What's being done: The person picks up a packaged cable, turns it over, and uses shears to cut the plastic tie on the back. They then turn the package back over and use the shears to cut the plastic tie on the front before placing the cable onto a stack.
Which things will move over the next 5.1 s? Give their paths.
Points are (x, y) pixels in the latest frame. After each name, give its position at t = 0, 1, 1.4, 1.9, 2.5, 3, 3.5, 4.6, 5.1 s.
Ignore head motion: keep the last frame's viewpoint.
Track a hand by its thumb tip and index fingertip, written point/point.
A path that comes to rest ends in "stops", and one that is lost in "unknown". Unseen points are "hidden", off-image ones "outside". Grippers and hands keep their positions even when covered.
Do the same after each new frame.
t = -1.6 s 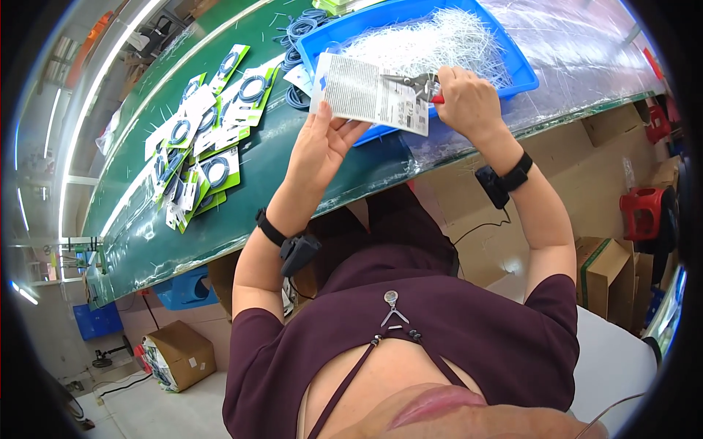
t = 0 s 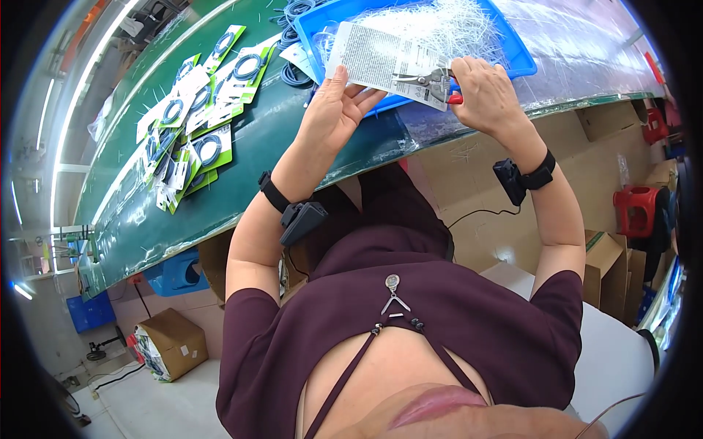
red-handled shears: (436, 82) (390, 117) (393, 129) (391, 121) (361, 98) (450, 19) (462, 41) (406, 79) (431, 75)
blue cable on green-white card: (389, 66) (325, 104) (307, 99) (307, 98) (310, 101) (188, 201) hidden hidden hidden
blue cable on green-white card: (209, 150) (209, 150) (209, 150) (209, 150) (209, 150) (209, 150) (209, 150) (338, 78) (376, 72)
left hand: (340, 65)/(355, 59) (308, 41)/(334, 26) (305, 45)/(321, 9) (289, 39)/(313, 17) (284, 42)/(297, 20) (136, 176)/(139, 153) (179, 223)/(168, 216) (288, 81)/(312, 68) (339, 74)/(356, 63)
right hand: (462, 91)/(462, 75) (406, 129)/(415, 115) (414, 135)/(422, 120) (413, 125)/(421, 115) (358, 115)/(368, 97) (437, 29)/(448, 19) (444, 44)/(443, 35) (421, 98)/(426, 73) (444, 94)/(451, 76)

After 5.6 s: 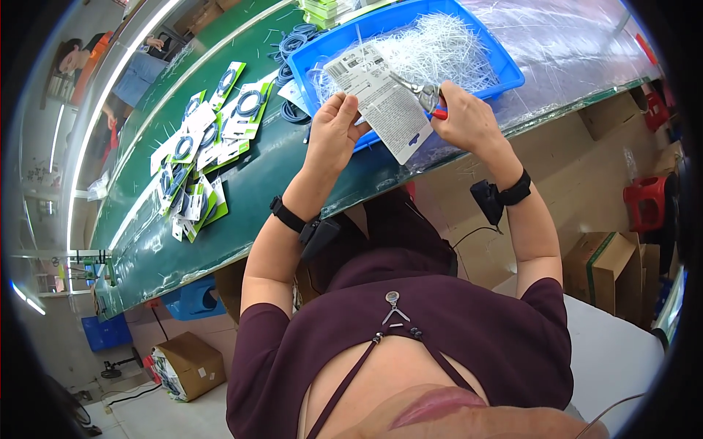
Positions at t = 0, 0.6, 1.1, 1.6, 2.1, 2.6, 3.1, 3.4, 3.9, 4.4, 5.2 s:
red-handled shears: (428, 95) (416, 93) (417, 95) (420, 115) (421, 117) (459, 75) (412, 92) (402, 92) (401, 105) (386, 72) (443, 32)
blue cable on green-white card: (381, 101) (385, 104) (388, 107) (378, 104) (376, 101) (391, 84) (357, 95) (354, 93) (356, 99) (368, 116) (263, 203)
left hand: (350, 95)/(364, 89) (359, 101)/(371, 98) (360, 100)/(374, 98) (349, 95)/(363, 94) (352, 93)/(363, 92) (330, 96)/(335, 81) (350, 125)/(349, 95) (348, 125)/(347, 95) (356, 136)/(350, 108) (356, 148)/(356, 123) (253, 238)/(248, 220)
right hand: (439, 117)/(448, 103) (426, 108)/(434, 93) (428, 109)/(439, 100) (438, 129)/(442, 113) (430, 131)/(440, 116) (430, 99)/(425, 85) (411, 110)/(429, 78) (405, 112)/(421, 84) (396, 122)/(419, 105) (382, 84)/(384, 57) (437, 43)/(444, 28)

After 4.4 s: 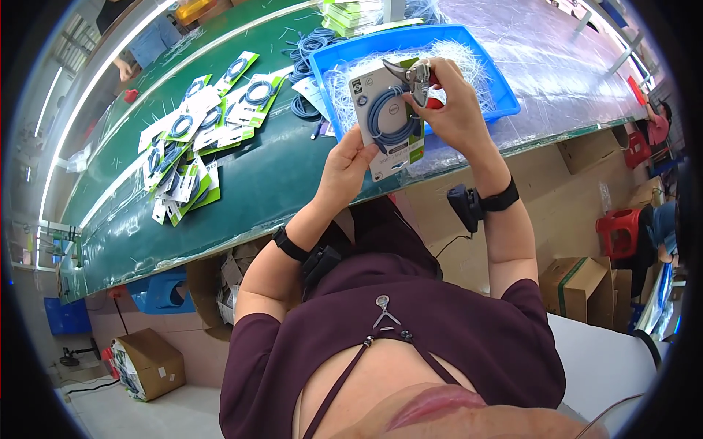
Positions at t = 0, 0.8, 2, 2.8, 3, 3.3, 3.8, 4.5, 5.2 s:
red-handled shears: (418, 80) (456, 58) (509, 147) (414, 115) (418, 116) (428, 120) (433, 100) (430, 110) (431, 115)
blue cable on green-white card: (388, 119) (264, 190) hidden hidden hidden hidden hidden hidden hidden
blue cable on green-white card: (256, 97) (256, 97) (239, 91) (358, 99) (370, 101) (381, 98) (388, 104) (396, 103) (399, 98)
left hand: (371, 146)/(375, 123) (250, 224)/(247, 205) (259, 110)/(232, 84) (309, 92)/(368, 86) (325, 92)/(380, 90) (348, 87)/(390, 92) (350, 94)/(397, 100) (362, 89)/(405, 95) (373, 90)/(406, 95)
right hand: (411, 90)/(420, 67) (448, 67)/(457, 55) (497, 145)/(489, 123) (424, 136)/(432, 103) (428, 135)/(436, 106) (437, 132)/(446, 121) (440, 115)/(451, 104) (442, 126)/(452, 108) (429, 126)/(443, 118)

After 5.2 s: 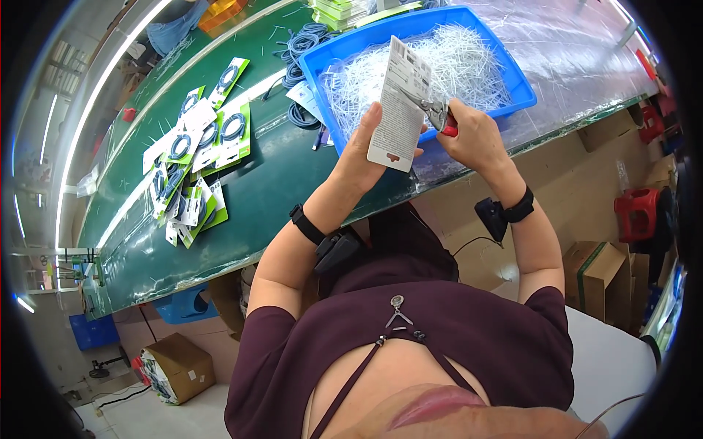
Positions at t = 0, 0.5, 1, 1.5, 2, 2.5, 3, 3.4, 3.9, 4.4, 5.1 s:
red-handled shears: (439, 115) (472, 85) (456, 93) (443, 97) (443, 98) (476, 79) (459, 93) (446, 108) (430, 133) (406, 130) (375, 78)
blue cable on green-white card: (401, 104) (411, 98) (388, 88) (384, 88) (381, 86) (395, 84) (417, 113) (413, 129) (399, 153) (382, 144) (352, 134)
left hand: (370, 101)/(409, 97) (392, 121)/(359, 77) (369, 127)/(360, 93) (368, 132)/(359, 97) (370, 137)/(358, 101) (371, 138)/(367, 103) (388, 158)/(394, 118) (389, 170)/(394, 130) (374, 186)/(379, 150) (364, 181)/(366, 144) (330, 158)/(329, 128)
right hand: (438, 128)/(453, 119) (444, 97)/(430, 82) (446, 113)/(471, 84) (433, 119)/(459, 89) (433, 119)/(460, 94) (443, 96)/(459, 82) (442, 93)/(448, 76) (444, 112)/(439, 95) (434, 141)/(426, 120) (420, 127)/(403, 112) (377, 96)/(371, 70)

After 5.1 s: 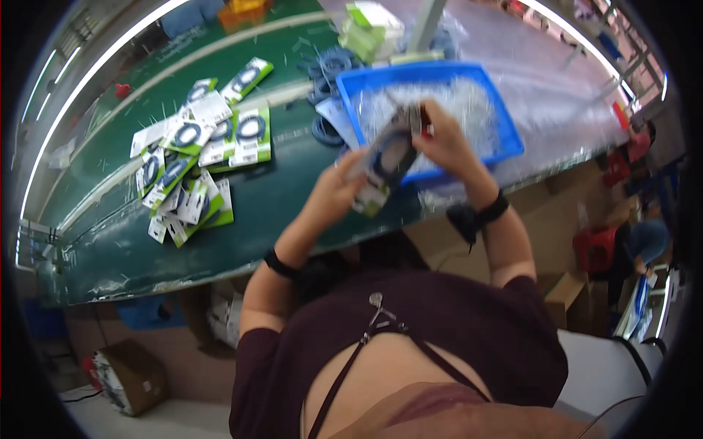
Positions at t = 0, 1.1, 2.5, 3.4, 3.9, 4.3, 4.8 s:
red-handled shears: (416, 119) (369, 126) (369, 187) (485, 158) (480, 163) (454, 173) (445, 141)
blue cable on green-white card: (388, 161) (340, 178) hidden hidden hidden hidden hidden
blue cable on green-white card: (247, 78) (247, 78) (247, 78) (247, 78) (253, 80) (305, 70) (413, 140)
left hand: (365, 179)/(367, 152) (326, 212)/(322, 190) (343, 232)/(357, 217) (249, 101)/(234, 77) (255, 97)/(232, 79) (271, 75)/(315, 76) (356, 146)/(409, 151)
right hand: (414, 133)/(416, 112) (353, 137)/(357, 123) (399, 199)/(343, 191) (508, 179)/(456, 159) (499, 181)/(458, 166) (447, 190)/(444, 160) (448, 161)/(467, 126)

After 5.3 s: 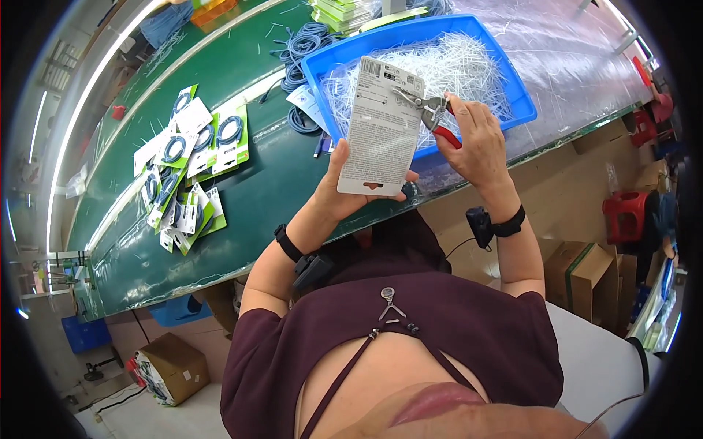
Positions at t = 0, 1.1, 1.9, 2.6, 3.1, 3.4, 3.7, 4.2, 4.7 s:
red-handled shears: (432, 111) (450, 138) (436, 133) (421, 132) (401, 121) (434, 121) (454, 128) (528, 32) (530, 71)
blue cable on green-white card: (381, 127) (401, 125) (399, 123) (382, 124) (366, 112) (385, 112) (315, 122) (275, 173) (262, 192)
left hand: (334, 134)/(395, 134) (355, 116)/(410, 124) (365, 122)/(406, 123) (365, 130)/(401, 126) (374, 118)/(412, 124) (359, 106)/(407, 111) (309, 136)/(348, 110) (249, 199)/(282, 162) (246, 213)/(274, 183)
right hand: (438, 134)/(450, 94) (453, 161)/(467, 129) (439, 155)/(453, 124) (418, 150)/(428, 125) (417, 145)/(425, 127) (426, 135)/(433, 121) (451, 143)/(460, 121) (520, 43)/(527, 44) (522, 75)/(523, 83)

